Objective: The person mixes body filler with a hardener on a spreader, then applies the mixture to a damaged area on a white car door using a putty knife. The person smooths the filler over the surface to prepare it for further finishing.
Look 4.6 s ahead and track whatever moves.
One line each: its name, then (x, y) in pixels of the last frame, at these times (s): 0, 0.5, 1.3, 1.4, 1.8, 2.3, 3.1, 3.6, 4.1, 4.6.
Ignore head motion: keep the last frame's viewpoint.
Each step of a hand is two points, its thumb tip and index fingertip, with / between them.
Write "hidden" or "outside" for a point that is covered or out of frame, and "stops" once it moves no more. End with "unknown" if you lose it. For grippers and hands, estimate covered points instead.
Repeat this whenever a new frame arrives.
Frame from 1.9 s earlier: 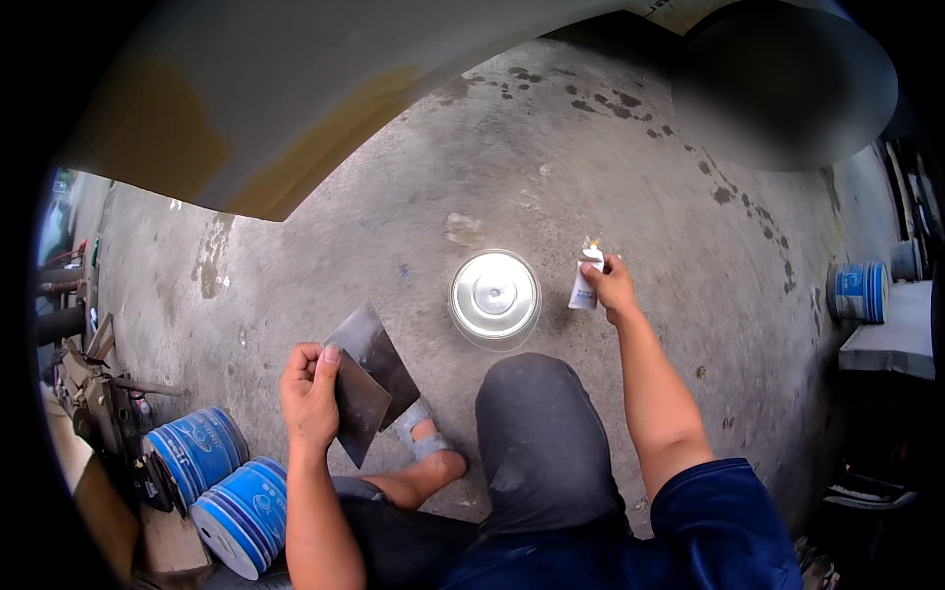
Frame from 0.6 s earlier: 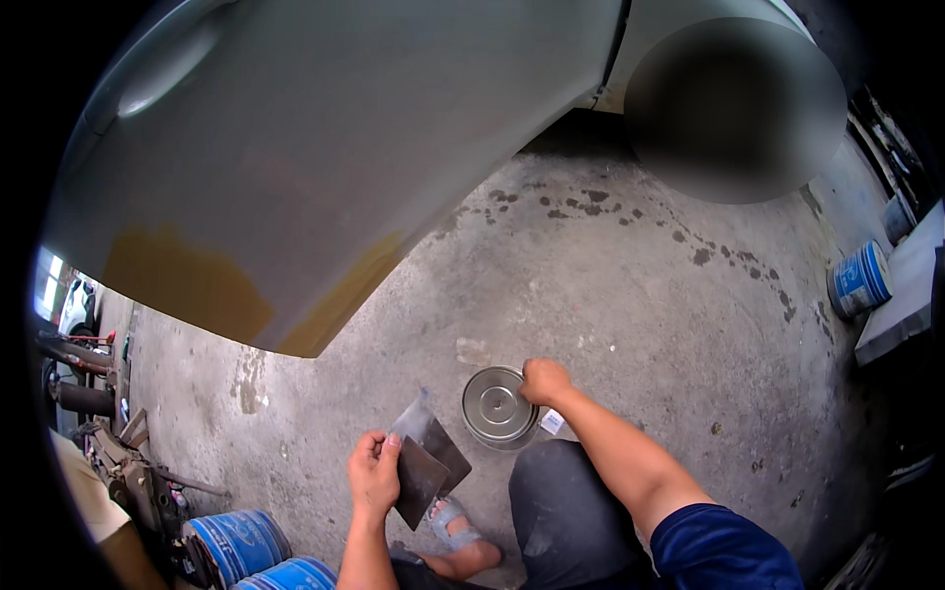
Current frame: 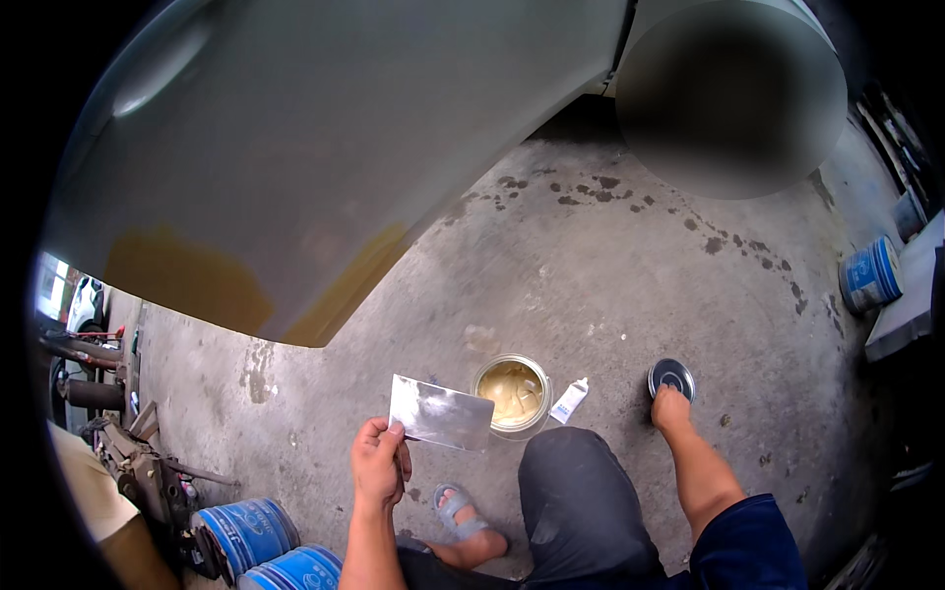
round metal can lid: (670, 381) (637, 441) stops
larger steel scraper blade: (442, 414) (455, 401) (402, 420) (400, 432) (393, 436) (422, 428) (522, 384) (498, 391) (501, 398) (527, 375)
smaller dark steel spreader: (399, 469) (407, 486) (378, 489) (375, 489) (372, 486) (368, 479) (450, 477) (493, 484) (497, 487) (497, 455)
left hand: (394, 425)/(398, 428) (420, 437)/(419, 443) (361, 437)/(371, 447) (357, 440)/(369, 452) (351, 445)/(362, 457) (368, 428)/(375, 448) (436, 442)/(433, 445) (477, 458)/(489, 418) (480, 463)/(491, 420) (478, 431)/(484, 391)
right hand: (658, 398)/(662, 394) (490, 407)/(475, 389) (417, 311)/(430, 276) (400, 277)/(423, 225) (403, 263)/(421, 229) (466, 406)/(433, 414) (533, 381)/(522, 367) (515, 395)/(501, 385) (509, 396)/(495, 387) (539, 372)/(534, 360)

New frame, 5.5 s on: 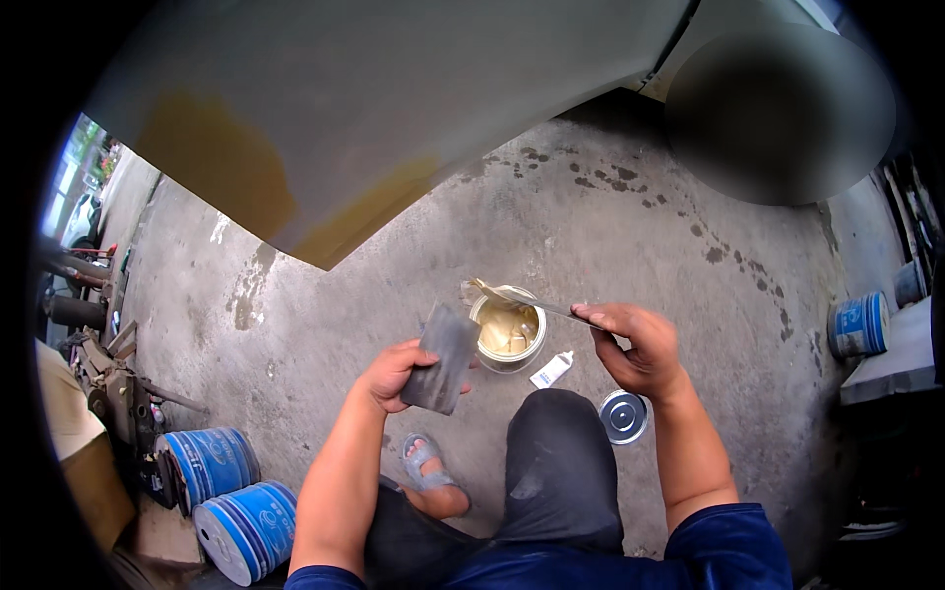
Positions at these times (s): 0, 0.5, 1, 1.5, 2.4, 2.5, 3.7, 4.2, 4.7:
larger steel scraper blade: (529, 302) (493, 365) (489, 348) (558, 290) (429, 327) (431, 324) (481, 302) (487, 393) (509, 298)
smaller dark steel spreader: (440, 358) (436, 385) (431, 375) (418, 319) (424, 367) (426, 366) (443, 355) (438, 337) (442, 351)
left hand: (435, 344)/(462, 338) (420, 371)/(440, 338) (417, 365)/(432, 334) (397, 338)/(404, 296) (401, 360)/(413, 320) (403, 361)/(415, 321) (421, 355)/(434, 327) (422, 342)/(433, 316) (422, 352)/(432, 318)
right hand: (599, 330)/(594, 320) (558, 377)/(563, 374) (529, 364)/(500, 363) (575, 303)/(575, 273) (507, 352)/(458, 346) (507, 350)/(457, 342) (532, 355)/(489, 304) (498, 376)/(490, 348) (527, 290)/(527, 275)

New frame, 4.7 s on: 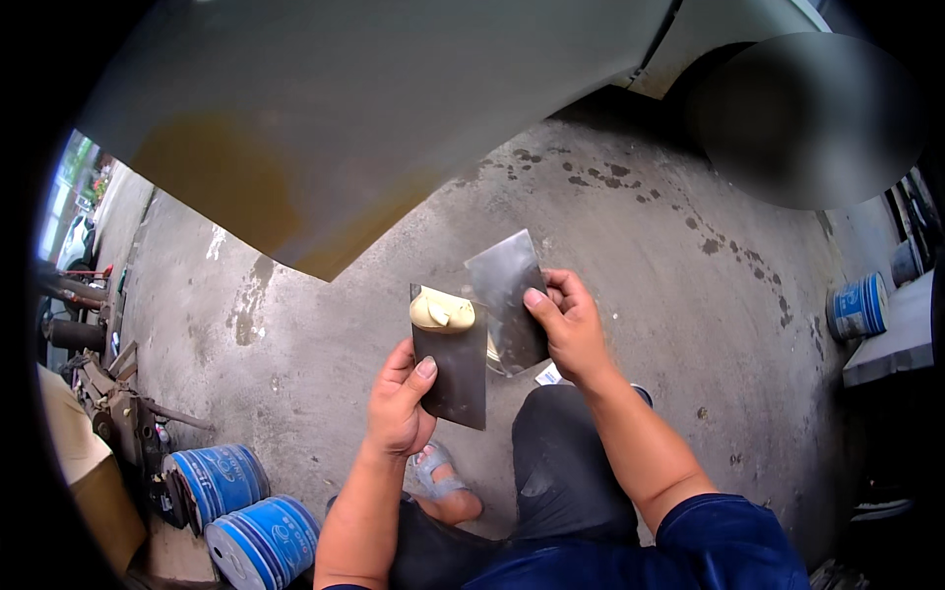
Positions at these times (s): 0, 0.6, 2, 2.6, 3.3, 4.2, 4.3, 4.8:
white hardener tube: (549, 375) (549, 375) (549, 375) (549, 375) (555, 372) (563, 326) (564, 329) (511, 349)
round metal can lid: (641, 397) (631, 415) (502, 321) (508, 319) (510, 327) stops
larger steel scraper blade: (511, 301) (455, 317) (369, 317) (386, 304) (400, 325) (425, 294) (431, 287) (432, 276)
smaller dark steel spreader: (449, 357) (439, 369) (401, 375) (413, 362) (403, 375) (447, 347) (452, 342) (453, 326)
left hand: (429, 360)/(436, 325) (419, 370)/(423, 334) (378, 388)/(380, 362) (389, 374)/(391, 348) (388, 382)/(388, 359) (433, 353)/(433, 331) (440, 348)/(440, 325) (440, 334)/(440, 314)
right hand: (528, 291)/(526, 276) (656, 420)/(658, 425) (522, 361)/(517, 357) (549, 331)/(552, 325) (561, 362)/(578, 361) (572, 299)/(560, 283) (563, 306)/(558, 284) (512, 333)/(512, 305)

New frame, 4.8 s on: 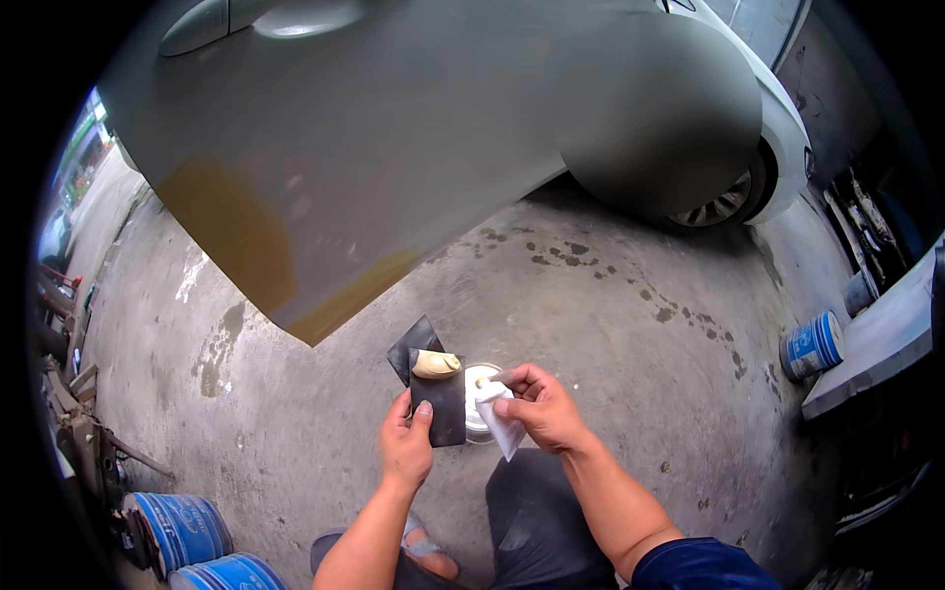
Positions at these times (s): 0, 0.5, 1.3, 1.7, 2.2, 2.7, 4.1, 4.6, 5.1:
white hardener tube: (501, 416) (489, 417) (471, 399) (473, 402) (479, 404) (499, 402) (476, 400) stops
larger steel scraper blade: (418, 350) (415, 344) (417, 345) (419, 343) (425, 344) (423, 347) (432, 489) hidden hidden
smaller dark steel spreader: (437, 397) (440, 391) (441, 392) (443, 393) (447, 395) (450, 400) (477, 588) hidden hidden
left hand: (426, 404)/(424, 385) (427, 400)/(428, 380) (430, 400)/(429, 380) (433, 400)/(431, 380) (437, 403)/(434, 382) (435, 403)/(437, 382) outside/(447, 554) unknown
right hand: (497, 403)/(495, 378) (488, 396)/(486, 364) (480, 377)/(474, 362) (479, 380)/(476, 369) (483, 383)/(480, 378) (502, 380)/(499, 374) (508, 490)/(519, 501) unknown

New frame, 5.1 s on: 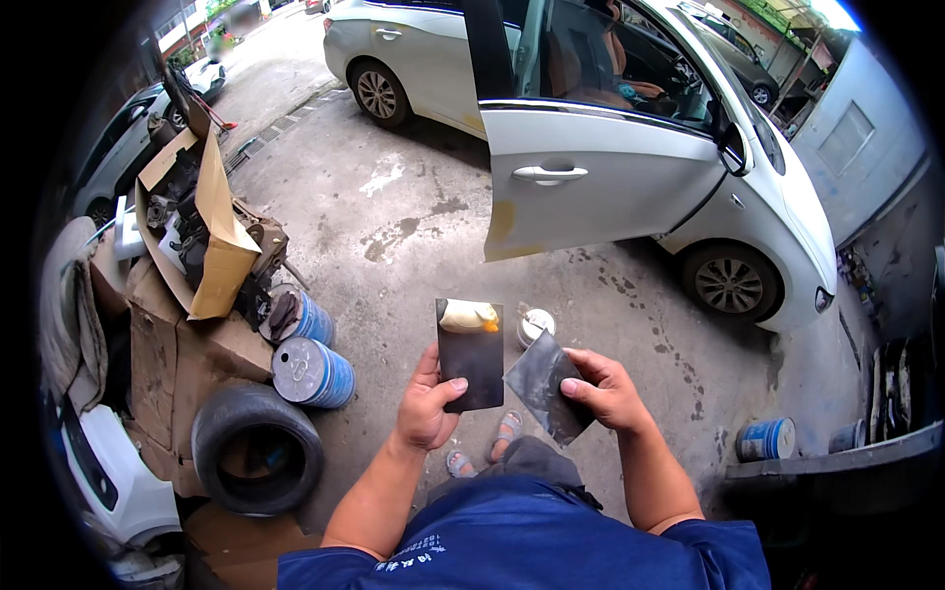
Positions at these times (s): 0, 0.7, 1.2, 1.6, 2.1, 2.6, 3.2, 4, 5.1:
larger steel scraper blade: (551, 386) (556, 340) (550, 294) (486, 327) (533, 308) (545, 357) (535, 296) (516, 310) (538, 277)
smaller dark steel spreader: (470, 355) (479, 368) (477, 350) (460, 326) (479, 367) (493, 342) (478, 344) (486, 374) (475, 336)
left hand: (462, 383)/(461, 333) (455, 364)/(492, 351) (436, 345)/(488, 324) (437, 337)/(463, 307) (428, 351)/(490, 332) (480, 367)/(492, 329) (442, 342)/(482, 317) (433, 350)/(499, 337) (434, 332)/(478, 308)
right hand: (566, 381)/(554, 351) (574, 354)/(565, 311) (558, 337)/(530, 305) (530, 359)/(495, 333) (578, 345)/(551, 321) (560, 346)/(548, 308) (552, 339)/(530, 306) (566, 343)/(533, 326) (541, 320)/(520, 290)

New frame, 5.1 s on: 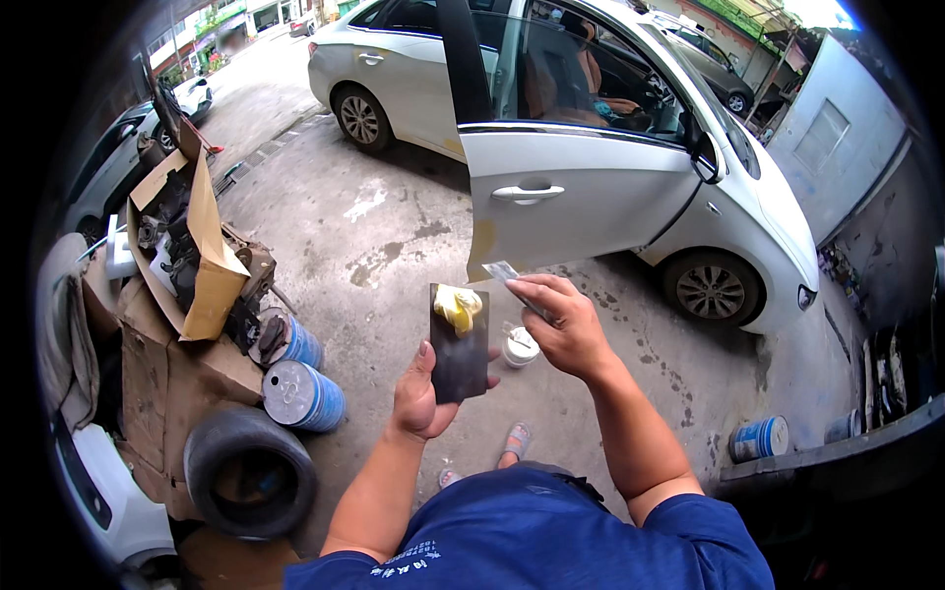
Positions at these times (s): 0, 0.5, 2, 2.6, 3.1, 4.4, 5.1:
larger steel scraper blade: (515, 286) (476, 326) (465, 307) (469, 310) (492, 371) (528, 335) (519, 302)
smaller dark steel spreader: (459, 344) (436, 335) (453, 331) (456, 363) (455, 318) (458, 336) (450, 350)
left hand: (420, 341)/(461, 318) (406, 331)/(438, 309) (424, 330)/(453, 310) (408, 344)/(469, 333) (421, 333)/(457, 299) (437, 352)/(444, 306) (416, 337)/(462, 326)
right hand: (520, 326)/(499, 298) (514, 357)/(481, 336) (504, 340)/(479, 315) (524, 345)/(487, 328) (506, 361)/(498, 335) (541, 326)/(528, 303) (552, 325)/(538, 285)

